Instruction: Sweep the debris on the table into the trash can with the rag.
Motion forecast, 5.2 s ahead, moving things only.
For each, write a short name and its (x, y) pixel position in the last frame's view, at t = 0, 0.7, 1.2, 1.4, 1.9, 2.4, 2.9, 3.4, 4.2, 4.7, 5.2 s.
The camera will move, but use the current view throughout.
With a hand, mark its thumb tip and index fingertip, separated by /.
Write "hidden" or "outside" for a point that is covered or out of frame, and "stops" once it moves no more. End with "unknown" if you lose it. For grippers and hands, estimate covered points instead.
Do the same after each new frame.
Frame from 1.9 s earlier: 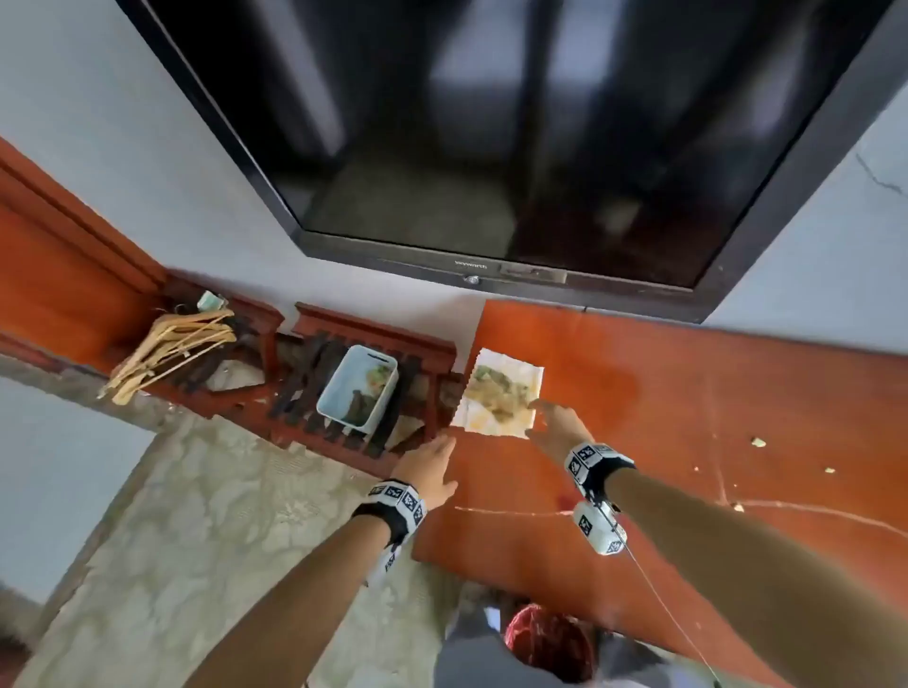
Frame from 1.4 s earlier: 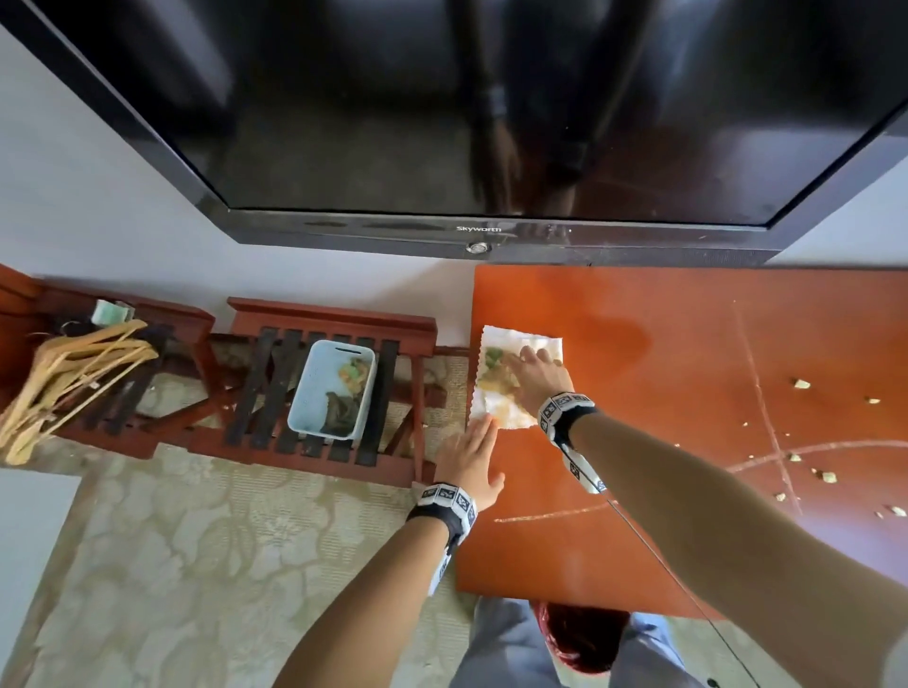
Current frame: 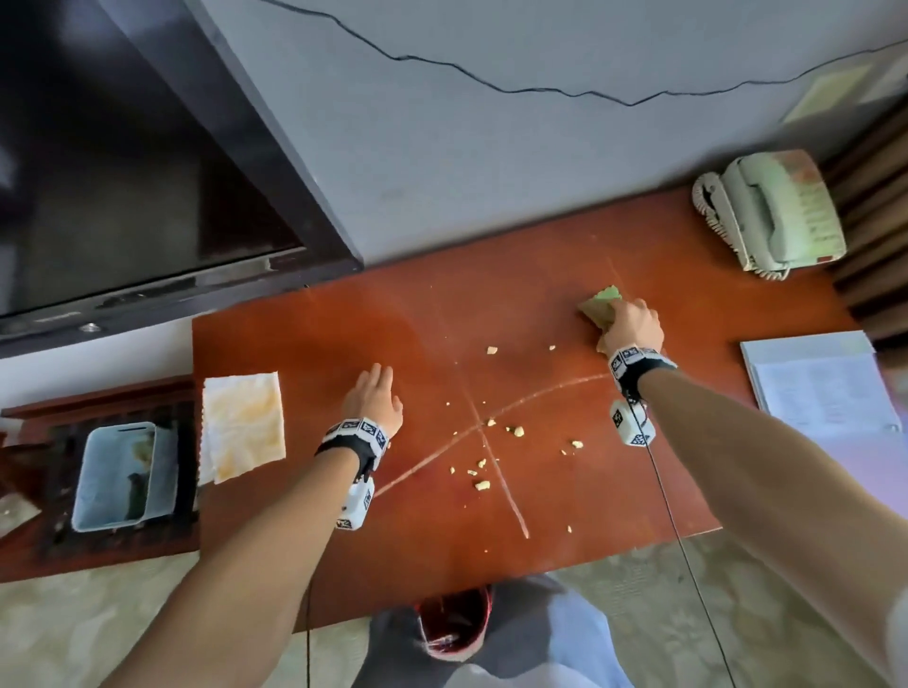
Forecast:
green rag: (602, 306) (452, 377) (503, 294) (456, 305) (421, 418) (349, 396) (392, 492) (437, 425) (579, 439) (610, 457) (578, 520)
pale yellow crumbs: (497, 443) (469, 444) (483, 446) (483, 446) (468, 464) (476, 487) (470, 432) (472, 473) (483, 461) stops
left hand: (393, 395)/(386, 364) (366, 399)/(380, 368) (366, 403)/(378, 367) (368, 402)/(379, 367) (367, 419)/(369, 377) (288, 530)/(278, 491) (280, 527)/(280, 491) (340, 505)/(331, 458) (417, 546)/(397, 440) stops
right hand: (605, 349)/(609, 312) (471, 400)/(463, 381) (532, 318)/(511, 304) (480, 324)/(465, 320) (454, 425)/(431, 419) (382, 390)/(360, 390) (418, 469)/(405, 479) (471, 426)/(446, 417) (597, 474)/(585, 444) (626, 483)/(618, 457) (601, 554)/(585, 530)

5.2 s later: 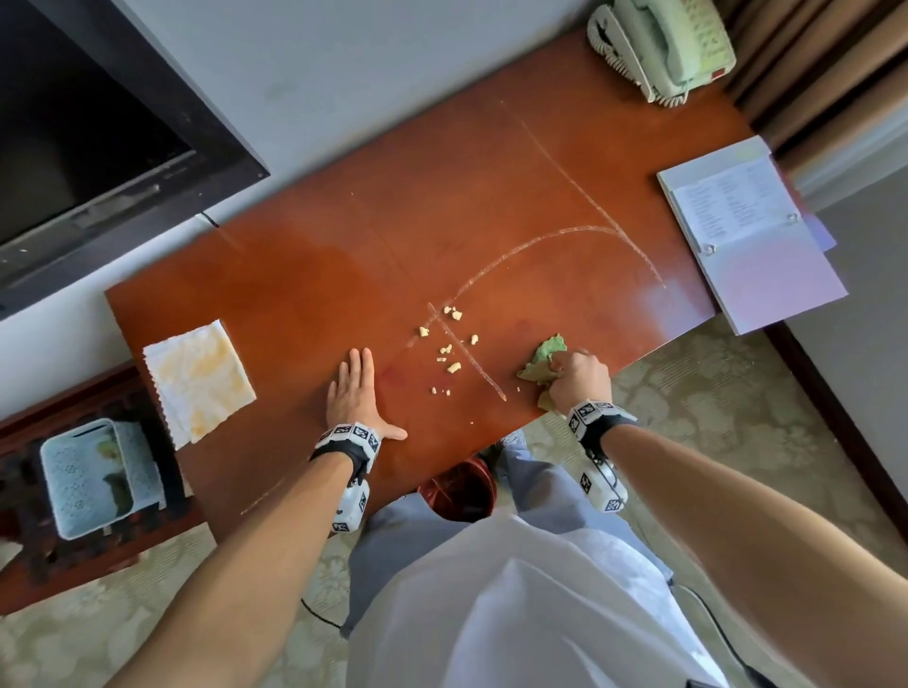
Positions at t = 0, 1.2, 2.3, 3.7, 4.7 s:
green rag: (543, 363) (451, 272) (428, 263) (500, 345) (427, 555)
left hand: (408, 437)/(361, 351) (418, 473)/(323, 456) (427, 471)/(339, 476) (427, 471)/(338, 477) (430, 597)/(406, 594)
right hand: (570, 388)/(553, 375) (475, 278)/(467, 270) (457, 268)/(437, 257) (527, 354)/(505, 348) (446, 541)/(421, 544)

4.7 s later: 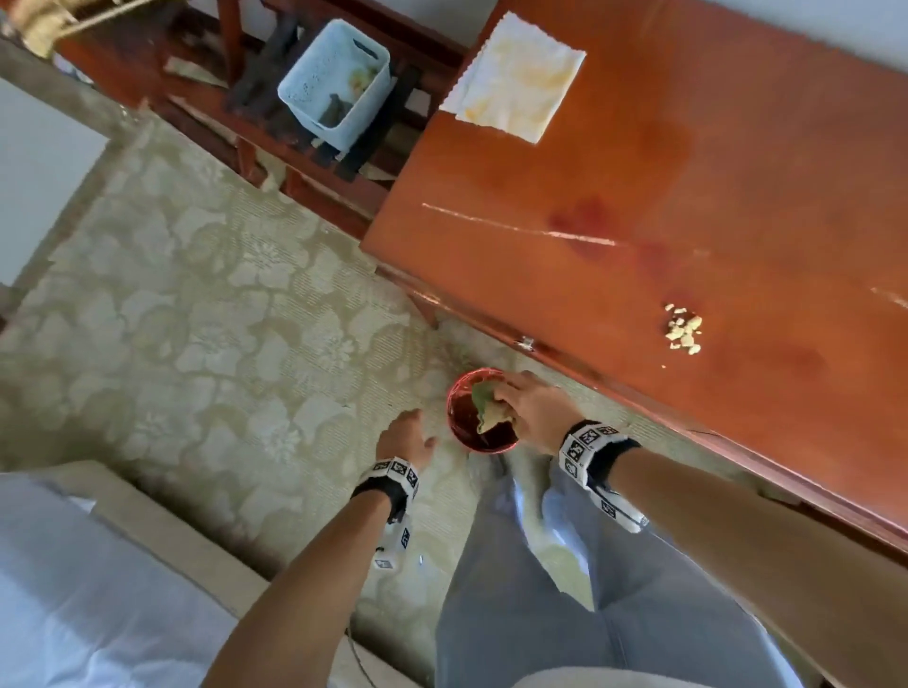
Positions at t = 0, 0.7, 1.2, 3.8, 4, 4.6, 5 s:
green rag: (490, 406) (485, 389) (485, 393) (654, 357) (717, 323) (615, 392) (568, 424)
red trash can: (484, 411) (487, 410) (488, 412) (595, 438) (596, 439) (586, 437) (547, 434)
left hand: (434, 435)/(418, 412) (462, 429)/(449, 430) (458, 437)/(457, 430) (542, 443)/(550, 443) (544, 445)/(544, 441) (537, 450)/(541, 455) (499, 453)/(506, 456)
right hand: (516, 417)/(494, 394) (501, 388)/(489, 384) (504, 394)/(491, 390) (675, 380)/(666, 370) (747, 343)/(733, 332) (639, 432)/(631, 412) (598, 440)/(575, 420)

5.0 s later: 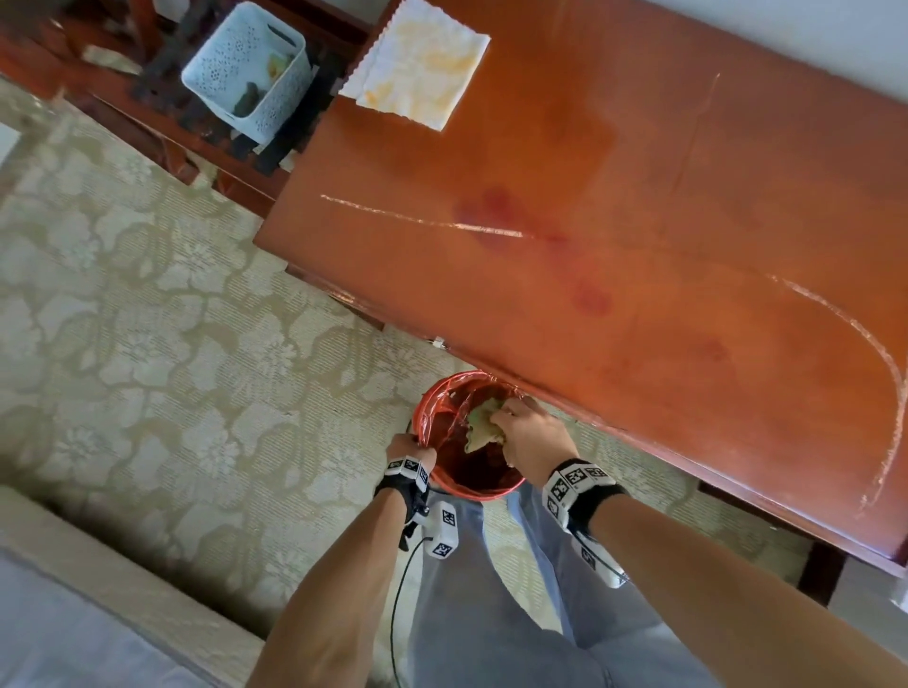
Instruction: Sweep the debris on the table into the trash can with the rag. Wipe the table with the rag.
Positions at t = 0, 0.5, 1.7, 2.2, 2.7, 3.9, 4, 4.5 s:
green rag: (484, 424) (428, 402) (410, 385) (419, 327) (485, 302) (267, 218) (297, 230) (505, 291)
red trash can: (472, 436) (435, 414) (419, 406) stops
left hand: (423, 457)/(431, 460) (398, 431)/(402, 421) (389, 418)/(375, 412) (341, 308)/(271, 260) (327, 288)/(281, 232) (240, 218)/(265, 220) (260, 226)/(271, 228) (275, 252)/(265, 241)
right hand: (513, 440)/(491, 421) (454, 404)/(431, 394) (432, 390)/(411, 380) (442, 337)/(423, 308) (510, 341)/(486, 312) (290, 244)/(273, 237) (317, 259)/(300, 250) (520, 335)/(503, 310)

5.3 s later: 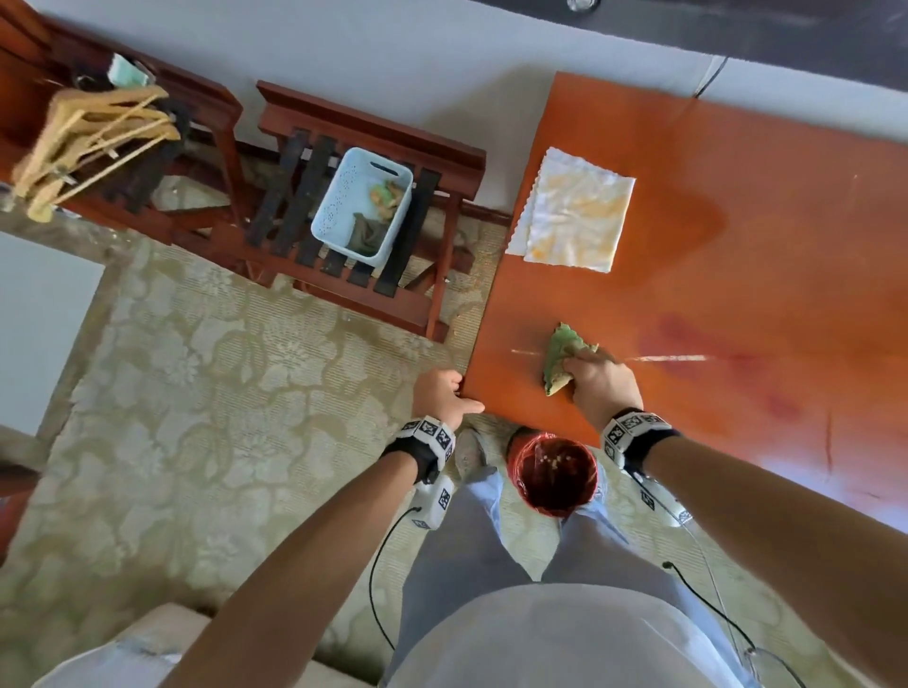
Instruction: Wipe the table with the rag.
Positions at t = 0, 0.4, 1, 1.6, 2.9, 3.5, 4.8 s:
green rag: (563, 356) (473, 337) (697, 369) (701, 338) (736, 364) outside outside
left hand: (483, 412)/(470, 402) (482, 413)/(458, 412) (544, 419)/(491, 334) (543, 415)/(481, 334) (678, 441)/(660, 356) (747, 455)/(694, 357) (789, 486)/(769, 379)
right hand: (591, 395)/(570, 380) (505, 359)/(482, 352) (720, 405)/(702, 384) (717, 382)/(701, 361) (751, 396)/(746, 379) outside/(899, 316) outside

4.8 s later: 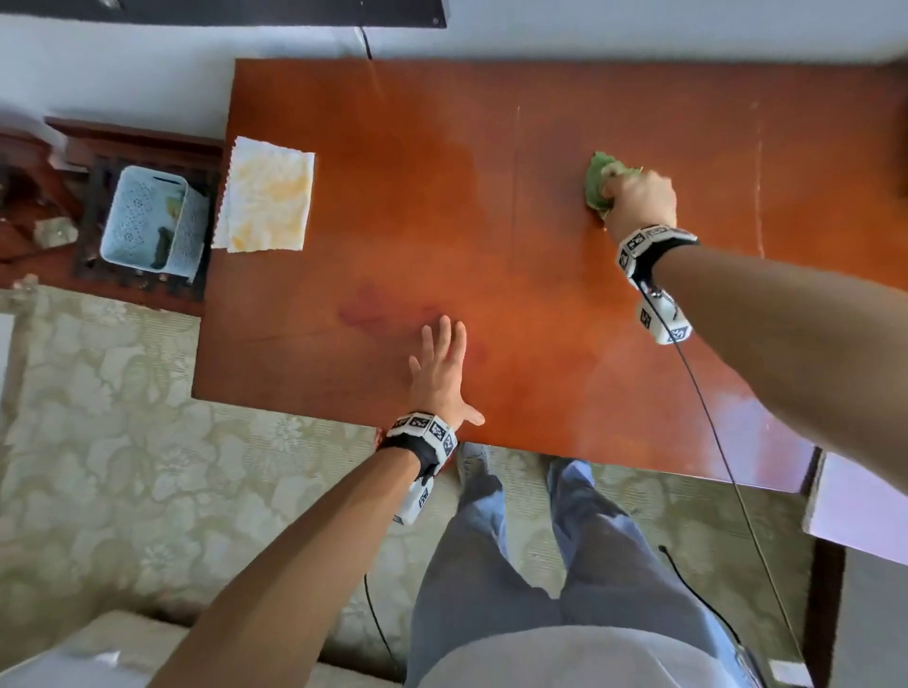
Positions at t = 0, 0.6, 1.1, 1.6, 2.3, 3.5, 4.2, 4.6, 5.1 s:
green rag: (603, 183) (497, 411) (619, 368) (656, 209) (653, 370) (689, 462) (809, 193) (762, 334) (742, 466)
left hand: (483, 424)/(456, 326) (449, 426)/(454, 327) (523, 427)/(531, 324) (529, 431)/(538, 325) (581, 413)/(586, 299) (625, 431)/(640, 317) (621, 433)/(645, 326) (621, 436)/(647, 326) (655, 473)/(692, 364)
right hand: (624, 207)/(618, 195) (529, 442)/(504, 424) (643, 402)/(619, 379) (678, 240)/(655, 228) (682, 393)/(656, 374) (737, 510)/(706, 483) (828, 234)/(807, 215) (796, 371)/(766, 348) (780, 505)/(746, 484)

